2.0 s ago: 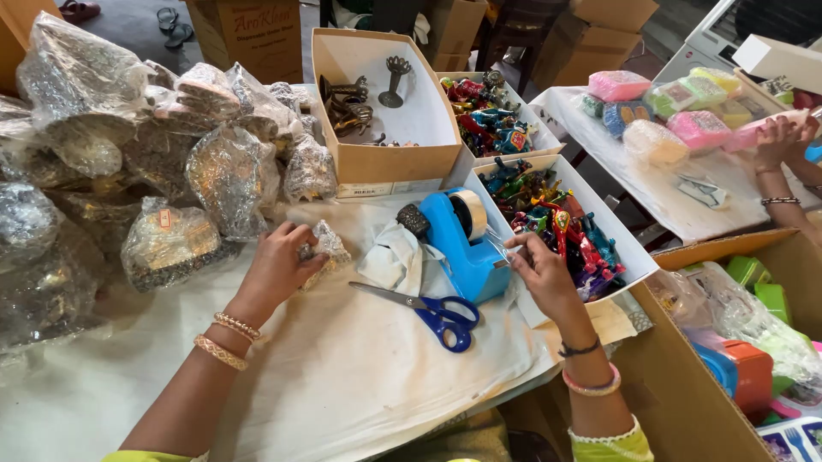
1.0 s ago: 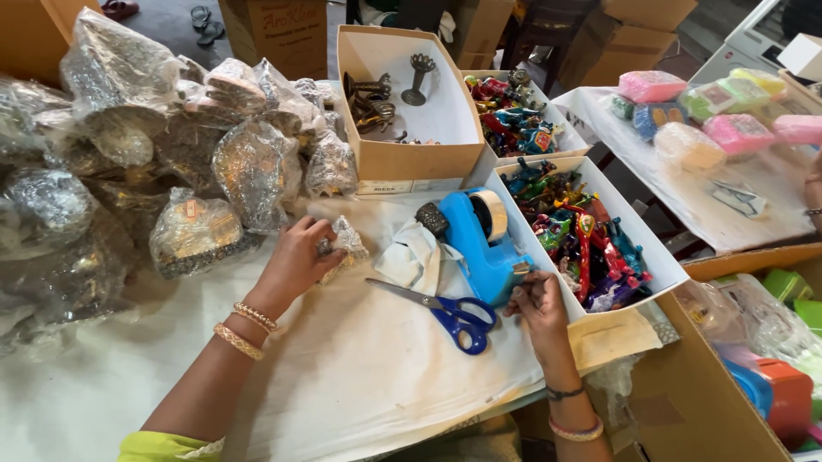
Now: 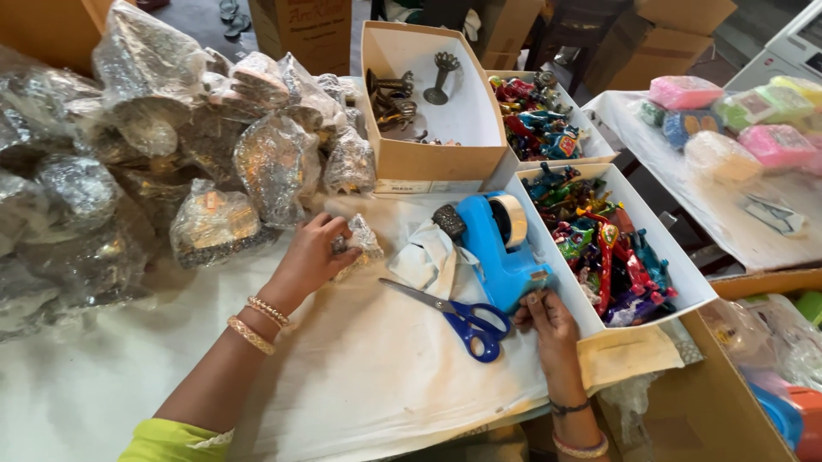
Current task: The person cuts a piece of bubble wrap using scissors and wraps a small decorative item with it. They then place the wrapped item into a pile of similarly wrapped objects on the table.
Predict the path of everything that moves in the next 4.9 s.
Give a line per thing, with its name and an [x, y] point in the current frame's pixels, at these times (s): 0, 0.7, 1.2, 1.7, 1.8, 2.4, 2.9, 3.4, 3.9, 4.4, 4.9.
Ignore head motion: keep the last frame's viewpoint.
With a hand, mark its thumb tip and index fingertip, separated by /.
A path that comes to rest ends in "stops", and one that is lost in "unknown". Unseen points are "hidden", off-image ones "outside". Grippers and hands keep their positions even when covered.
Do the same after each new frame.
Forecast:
small bubble-wrapped figurine: [358, 243] [361, 246] [352, 246] [362, 247] [364, 244] [356, 251] [348, 242] [357, 209] [347, 199] [340, 200] [348, 203]
strip of clear tape: [532, 290] [391, 253] [351, 217] [359, 221] [360, 220] [344, 213] [334, 208] hidden hidden hidden hidden
left hand: [359, 253]/[345, 238] [359, 257]/[350, 236] [360, 257]/[350, 234] [364, 252]/[348, 229] [363, 255]/[349, 233] [360, 252]/[350, 232] [345, 229]/[330, 199] [322, 208]/[309, 179] [355, 225]/[314, 170] [349, 222]/[329, 186] [351, 221]/[337, 185]
right hand: [533, 298]/[525, 303] [400, 259]/[410, 257] [357, 234]/[371, 230] [359, 229]/[372, 212] [360, 227]/[372, 216] [377, 276]/[353, 235] [368, 260]/[348, 219] [374, 211]/[367, 199] [372, 198]/[355, 179] [368, 202]/[352, 180] [371, 211]/[351, 184]

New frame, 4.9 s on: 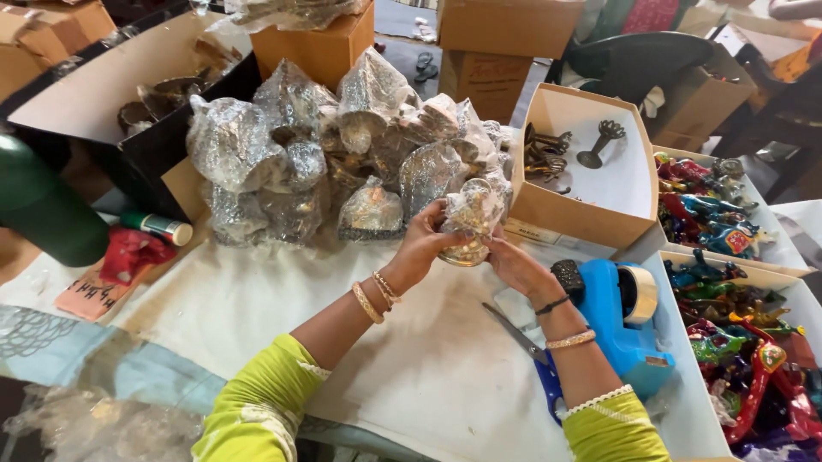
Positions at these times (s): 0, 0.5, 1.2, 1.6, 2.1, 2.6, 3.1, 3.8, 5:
small bubble-wrapped figurine: [470, 222] [383, 252] [313, 237] [344, 161] [354, 156] stops
small dark ornate metal box: [568, 277] [568, 277] [568, 277] [568, 277] [568, 277] [568, 277] [568, 277] [568, 277] [567, 234]
left hand: [467, 237]/[466, 205] [376, 261]/[380, 240] [309, 247]/[306, 222] [342, 166]/[334, 152] [358, 165]/[330, 147] [374, 175]/[337, 147] [377, 184]/[360, 162] [457, 229]/[447, 223] [501, 265]/[492, 262]
right hand: [488, 235]/[478, 209] [479, 244]/[465, 233] [481, 247]/[471, 247] [478, 250]/[469, 249] [476, 250]/[468, 250] [476, 250]/[468, 251] [475, 252]/[468, 252] [528, 208]/[522, 228] [566, 255]/[558, 237]

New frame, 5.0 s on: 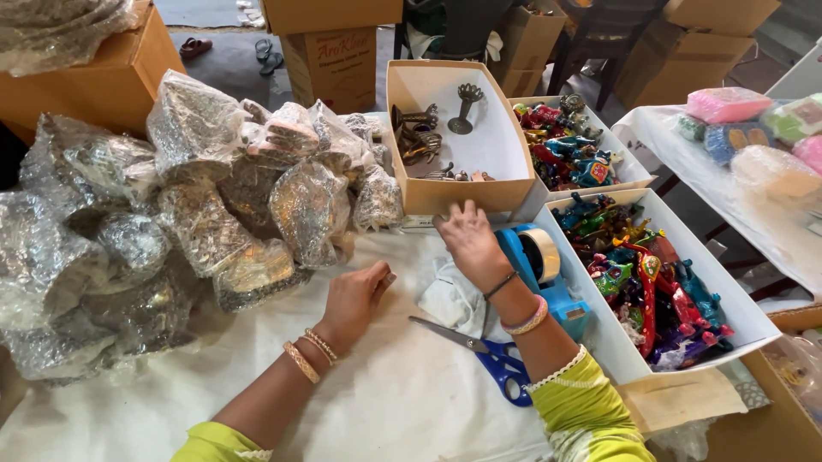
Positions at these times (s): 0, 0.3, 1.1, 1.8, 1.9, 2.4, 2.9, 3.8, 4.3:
small dark ornate metal box: [446, 223] [425, 237] [343, 292] stops
left hand: [393, 278]/[383, 278] [383, 268]/[366, 277] outside outside outside outside outside outside outside
right hand: [452, 241]/[439, 225] [433, 240]/[417, 230] [398, 295]/[386, 269] [392, 286]/[387, 261] [387, 291]/[381, 264] [391, 461]/[351, 445] outside outside outside

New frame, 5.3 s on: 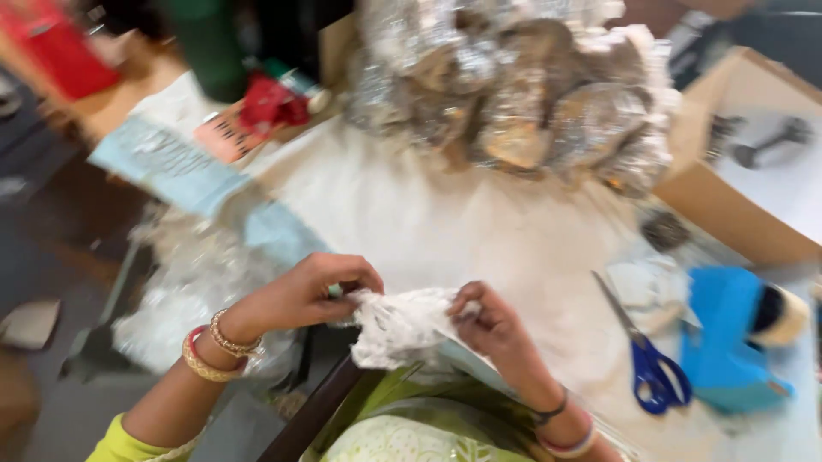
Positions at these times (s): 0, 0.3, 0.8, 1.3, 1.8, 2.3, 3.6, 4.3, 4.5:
piece of bubble wrap: [401, 326] [553, 266] [644, 222] [642, 228] [637, 237] [588, 248] [588, 235] stops
blue-handled scissors: [638, 341] [638, 341] [638, 341] [638, 341] [638, 341] [638, 341] [638, 341] [686, 331] [677, 335]
left hand: [358, 306]/[376, 291] [500, 240]/[505, 232] [630, 194]/[639, 196] [616, 219]/[626, 212] [569, 232]/[585, 233] [542, 253]/[551, 246] [600, 195]/[617, 190] [575, 277]/[597, 251] [577, 281]/[583, 264]
right hand: [457, 331]/[457, 313] [610, 285]/[620, 273] [654, 240]/[675, 217] [640, 243]/[663, 219] [701, 234]/[702, 223] [613, 265]/[624, 236] [627, 251]/[637, 226] [659, 380]/[661, 351] [641, 396]/[657, 353]

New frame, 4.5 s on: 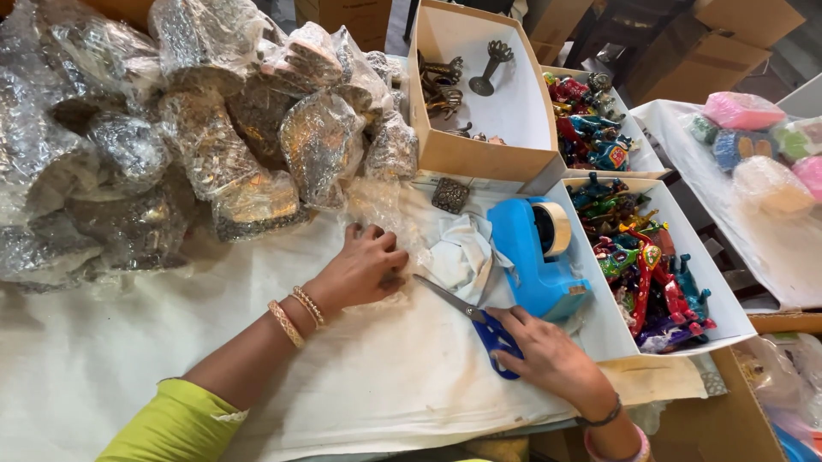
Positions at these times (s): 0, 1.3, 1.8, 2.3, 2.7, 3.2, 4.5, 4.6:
blue-handled scissors: [479, 317] [448, 318] [440, 318] [429, 304] [437, 316] [413, 292] [437, 299] [440, 303]
left hand: [400, 284]/[396, 265] [408, 290]/[388, 246] [409, 292]/[388, 243] [409, 289]/[390, 240] [401, 275]/[391, 225] [399, 280]/[384, 231] [401, 278]/[389, 205] [401, 266]/[392, 203]
right hand: [498, 356]/[491, 310] [464, 341]/[457, 331] [460, 337]/[455, 334] [447, 321]/[452, 321] [463, 334]/[459, 327] [434, 308]/[442, 310] [455, 312]/[463, 281] [474, 330]/[473, 287]

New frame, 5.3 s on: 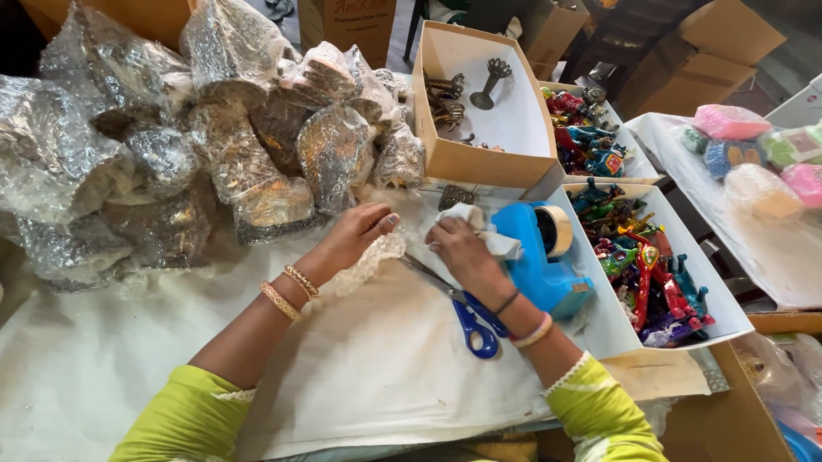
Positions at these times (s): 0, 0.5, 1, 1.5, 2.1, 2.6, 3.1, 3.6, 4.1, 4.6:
piece of bubble wrap: [383, 240] [394, 246] [397, 250] [385, 242] [382, 252] [387, 244] [408, 228] [429, 231] [427, 236] [429, 249]
crumpled white rag: [478, 235] [480, 260] [480, 260] [491, 246] [504, 254] stops
left hand: [398, 224]/[387, 225] [401, 228]/[387, 255] [394, 219]/[394, 249] [391, 302]/[397, 244] [385, 217]/[399, 218] [370, 202]/[401, 220] [395, 220]/[402, 227] [418, 231]/[416, 201] [411, 232]/[411, 216] [414, 234]/[421, 216]
right hand: [432, 250]/[430, 239] [565, 336]/[574, 330] [579, 299]/[580, 279] [475, 286]/[469, 261] [402, 253]/[398, 247] [404, 266]/[403, 248] [428, 234]/[427, 216] [433, 222]/[434, 225] [434, 222]/[437, 226] [432, 228]/[425, 231]

